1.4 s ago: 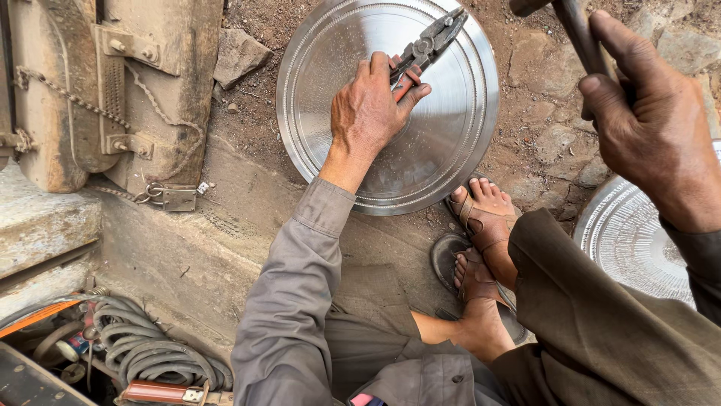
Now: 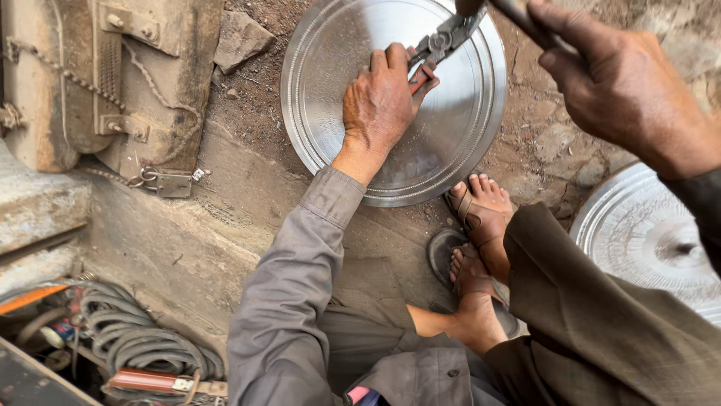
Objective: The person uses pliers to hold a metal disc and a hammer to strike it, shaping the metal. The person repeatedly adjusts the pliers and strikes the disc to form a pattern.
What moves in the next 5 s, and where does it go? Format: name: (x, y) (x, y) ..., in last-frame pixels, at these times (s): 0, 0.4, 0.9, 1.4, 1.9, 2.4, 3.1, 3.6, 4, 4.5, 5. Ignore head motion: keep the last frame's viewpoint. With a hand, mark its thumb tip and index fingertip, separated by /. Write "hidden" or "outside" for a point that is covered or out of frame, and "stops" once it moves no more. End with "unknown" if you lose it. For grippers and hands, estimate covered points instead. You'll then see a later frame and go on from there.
steel hammer with dark handle: (530, 23) (591, 43) (607, 42) (606, 36) (604, 26) (612, 43) (585, 48) (592, 40) (604, 26) (602, 53) (594, 57)
right hand: (544, 66)/(536, 21) (590, 87)/(604, 27) (478, 160)/(492, 143) (454, 194)/(458, 179) (606, 68)/(610, 10) (612, 95)/(631, 43) (463, 191)/(473, 179) (457, 180)/(475, 171) (596, 71)/(600, 16) (605, 104)/(622, 48) (458, 193)/(467, 181)

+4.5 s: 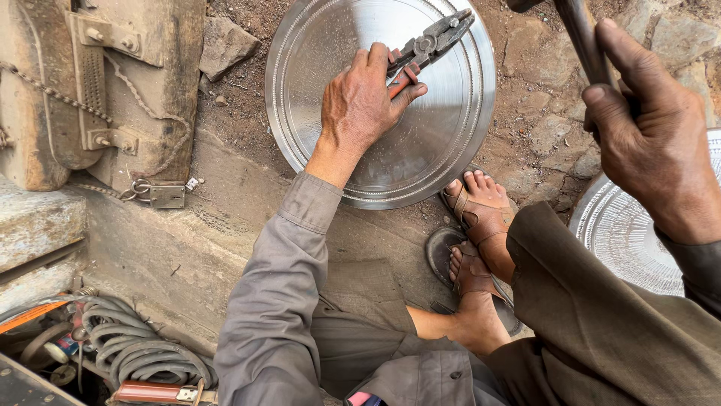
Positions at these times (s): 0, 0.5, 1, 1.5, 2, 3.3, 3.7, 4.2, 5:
red-handled pliers gripping a small punch: (424, 46) (426, 47) (431, 48) (430, 48) (430, 50) (433, 52) (444, 52) (434, 49) (434, 55)
steel hammer with dark handle: (587, 48) (585, 48) (604, 48) (648, 49) (601, 68) hidden (590, 22) (607, 68) (607, 69)
left hand: (425, 92)/(387, 63) (428, 91)/(389, 62) (427, 87)/(388, 65) (431, 91)/(392, 61) (430, 96)/(391, 65) (428, 93)/(390, 70) (440, 88)/(402, 62) (434, 95)/(397, 63) (433, 101)/(395, 70)
right hand: (593, 101)/(608, 43) (453, 192)/(462, 180) (453, 190)/(451, 169) (607, 108)/(639, 43) (588, 106)/(610, 47) (451, 190)/(462, 179) (595, 65)/(590, 10) (603, 108)/(621, 51) (454, 187)/(469, 174)

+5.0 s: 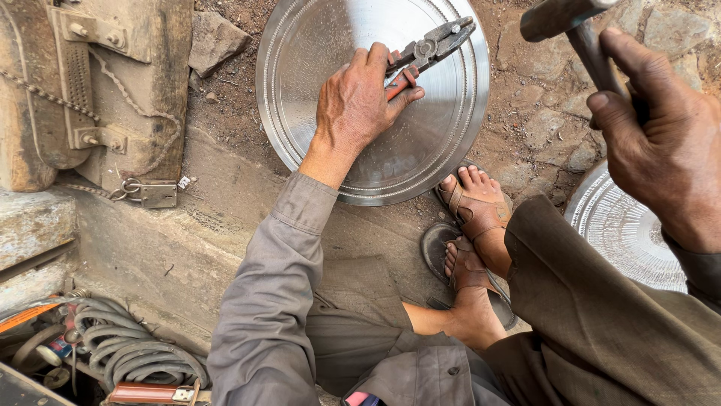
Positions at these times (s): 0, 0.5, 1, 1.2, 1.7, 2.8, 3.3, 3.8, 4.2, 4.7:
steel hammer with dark handle: (597, 62) (605, 49) (620, 21) (604, 53) (594, 60) (599, 32) (586, 69) (582, 68) (585, 67) (590, 65)
right hand: (448, 183)/(462, 169) (444, 177)/(459, 161) (609, 75)/(625, 12) (591, 89)/(615, 25) (548, 120)/(552, 75) (606, 82)/(617, 15) (588, 114)/(602, 58) (588, 112)/(601, 55) (586, 107)/(602, 48) (503, 141)/(504, 104)

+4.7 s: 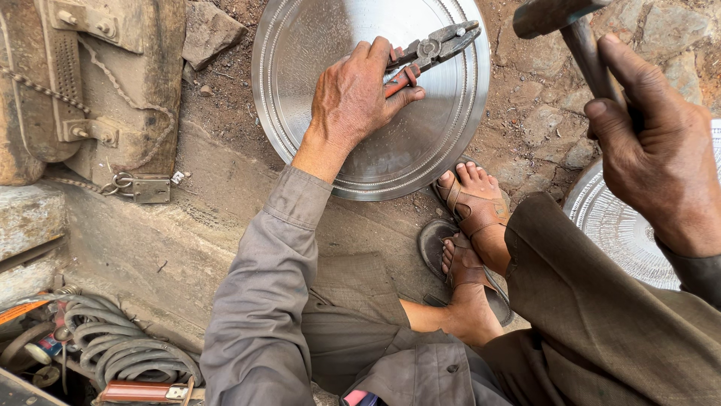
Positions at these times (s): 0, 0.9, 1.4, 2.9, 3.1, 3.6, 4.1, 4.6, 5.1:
steel hammer with dark handle: (590, 62) (584, 66) (572, 55) (597, 67) (596, 66) (664, 17) (580, 41) (591, 75) (596, 73)
right hand: (502, 137)/(504, 100) (446, 178)/(462, 165) (451, 177)/(463, 164) (557, 119)/(563, 70) (438, 173)/(455, 160) (446, 179)/(461, 166) (578, 98)/(586, 41) (586, 126)/(604, 72) (592, 122)/(613, 66)

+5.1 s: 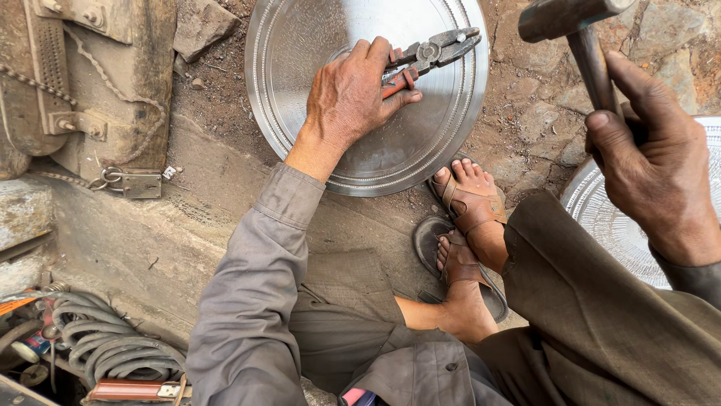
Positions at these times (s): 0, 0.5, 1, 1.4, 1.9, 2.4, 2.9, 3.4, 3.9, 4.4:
red-handled pliers gripping a small punch: (427, 53) (431, 52) (433, 53) (433, 55) (432, 55) (433, 55) (438, 55) (433, 59) (433, 60) (438, 63)
steel hammer with dark handle: (594, 69) (593, 69) (597, 63) (603, 55) (595, 76) (623, 47) (582, 43) (596, 76) (605, 73) (608, 57)
left hand: (423, 101)/(387, 59) (424, 99)/(389, 57) (423, 85)/(391, 53) (425, 93)/(393, 54) (424, 101)/(390, 58) (422, 96)/(391, 56) (423, 79)/(395, 57) (423, 104)/(392, 62) stops
right hand: (589, 118)/(611, 62) (443, 177)/(459, 164) (441, 172)/(446, 151) (606, 115)/(623, 59) (598, 134)/(617, 81) (444, 173)/(461, 162) (580, 92)/(583, 42) (588, 127)/(614, 67) (562, 126)/(572, 82) (447, 173)/(462, 161)

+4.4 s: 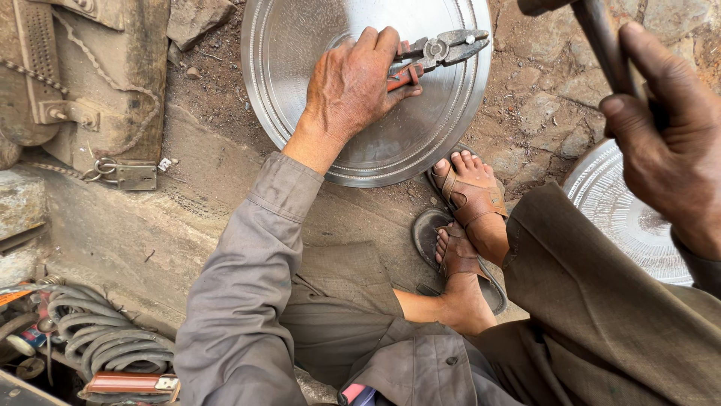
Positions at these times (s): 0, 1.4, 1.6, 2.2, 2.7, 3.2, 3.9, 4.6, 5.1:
steel hammer with dark handle: (607, 47) (597, 72) (595, 71) (601, 77) (609, 85) (611, 71) (598, 62) (661, 51) (591, 95)
right hand: (444, 165)/(459, 153) (482, 142)/(487, 112) (434, 163)/(452, 151) (462, 139)/(471, 117) (600, 143)/(625, 87) (604, 133)/(627, 83) (441, 164)/(457, 154) (637, 124)/(669, 54) (579, 136)/(599, 93)

